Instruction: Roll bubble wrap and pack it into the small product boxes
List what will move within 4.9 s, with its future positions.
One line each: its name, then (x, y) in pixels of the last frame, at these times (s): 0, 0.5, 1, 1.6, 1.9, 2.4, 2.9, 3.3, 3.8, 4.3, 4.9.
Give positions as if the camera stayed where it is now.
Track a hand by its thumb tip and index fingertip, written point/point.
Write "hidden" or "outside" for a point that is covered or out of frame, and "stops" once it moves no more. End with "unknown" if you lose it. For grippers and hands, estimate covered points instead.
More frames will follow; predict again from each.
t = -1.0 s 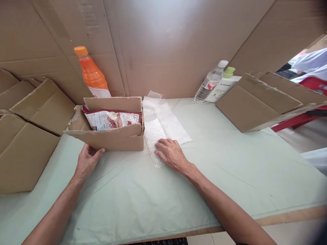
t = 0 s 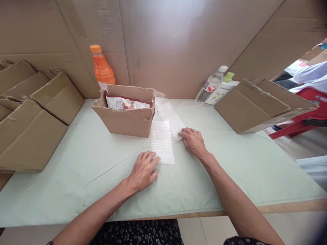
bubble wrap sheet: (162, 142) (159, 168) (154, 183) (174, 181) (179, 160) (180, 161) (178, 154) (179, 155) (176, 150) (175, 165) (171, 180)
bubble wrap sheet: (172, 121) (174, 129) (174, 129) (174, 129) (174, 129) (174, 129) (174, 129) (174, 129) (174, 129) (171, 143) (168, 160)
left hand: (152, 167)/(159, 161) (144, 190)/(150, 194) (143, 216)/(149, 208) (159, 200)/(165, 204) (175, 188)/(176, 185) (165, 179)/(175, 176) (170, 172)/(175, 153) (170, 155)/(172, 145) (167, 166)/(177, 156) (165, 167)/(168, 158) (162, 179)/(168, 168)
right hand: (185, 137)/(178, 135) (181, 148)/(178, 148) (160, 158)/(159, 153) (181, 149)/(179, 147) (182, 143)/(179, 135) (203, 170)/(189, 162) (195, 166)/(190, 165) (196, 168)/(193, 161) (184, 161)/(180, 162) (189, 176)/(185, 168) (179, 184)/(172, 176)

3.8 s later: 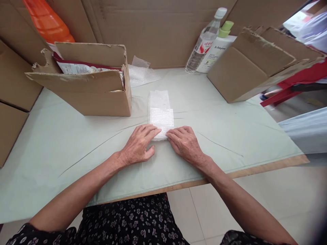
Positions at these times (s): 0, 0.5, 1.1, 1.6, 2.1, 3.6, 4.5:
cardboard box with white and maroon pouches: (89, 80) (89, 80) (89, 80) (89, 80) (89, 80) (102, 123) (111, 120)
bubble wrap sheet: (162, 126) (159, 141) (154, 157) (150, 143) (143, 155) (77, 91) (98, 126)
bubble wrap sheet: (159, 102) (156, 119) (152, 137) (152, 134) (144, 152) (87, 85) (98, 126)
left hand: (152, 143)/(162, 131) (149, 144)/(152, 135) (144, 157)/(152, 145) (136, 144)/(134, 132) (142, 161)/(138, 141) (37, 155)/(37, 153) (51, 154)/(30, 136)
right hand: (171, 136)/(166, 138) (173, 151)/(169, 143) (164, 160)/(157, 153) (161, 151)/(155, 146) (153, 158)/(152, 142) (102, 97)/(113, 97) (158, 120)/(165, 115)

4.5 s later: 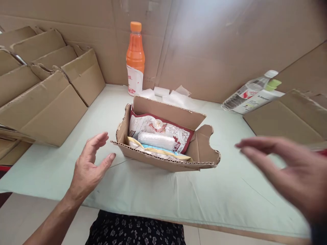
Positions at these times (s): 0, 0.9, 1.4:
cardboard box with white and maroon pouches: (163, 137) (118, 113) (99, 83)
left hand: (113, 153)/(105, 133) (113, 158)/(99, 137) (115, 116)/(102, 104)
right hand: (227, 157)/(226, 152) (144, 117)/(145, 108) (112, 116)/(116, 100)

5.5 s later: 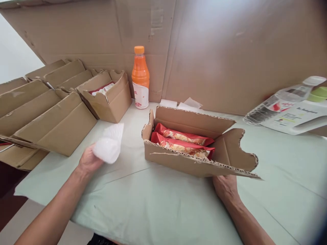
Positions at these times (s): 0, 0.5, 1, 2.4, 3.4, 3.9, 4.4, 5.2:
cardboard box with red snack packets: (194, 146) (191, 143) (173, 111) (168, 109) stops
curled bubble wrap strip: (109, 144) (144, 161) (145, 121) (155, 171) (146, 179) (145, 177) (145, 176) (145, 188)
left hand: (106, 141)/(110, 140) (138, 151)/(139, 149) (140, 117)/(138, 117) (134, 211)/(145, 191) (123, 190)/(133, 182) (125, 210)/(122, 176) (133, 198)/(138, 180) (131, 213)/(136, 195)
right hand: (206, 163)/(207, 159) (209, 163)/(208, 161) (189, 123)/(186, 126) (178, 123)/(177, 127) (169, 186)/(163, 178) (145, 217)/(137, 210) (149, 218)/(143, 207) (150, 216)/(146, 207)

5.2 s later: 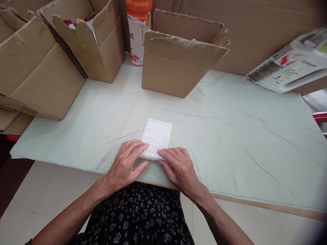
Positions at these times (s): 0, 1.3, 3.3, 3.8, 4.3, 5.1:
cardboard box with red snack packets: (181, 56) (181, 56) (181, 56) (177, 114) (174, 117) (90, 84)
curled bubble wrap strip: (155, 140) (186, 132) hidden (180, 125) stops
left hand: (145, 159)/(150, 145) (157, 107)/(162, 91) (122, 139)/(121, 124) (138, 132)/(135, 121) (137, 160)/(124, 138) (100, 134)/(89, 117)
right hand: (162, 159)/(157, 154) (187, 137)/(184, 134) unknown

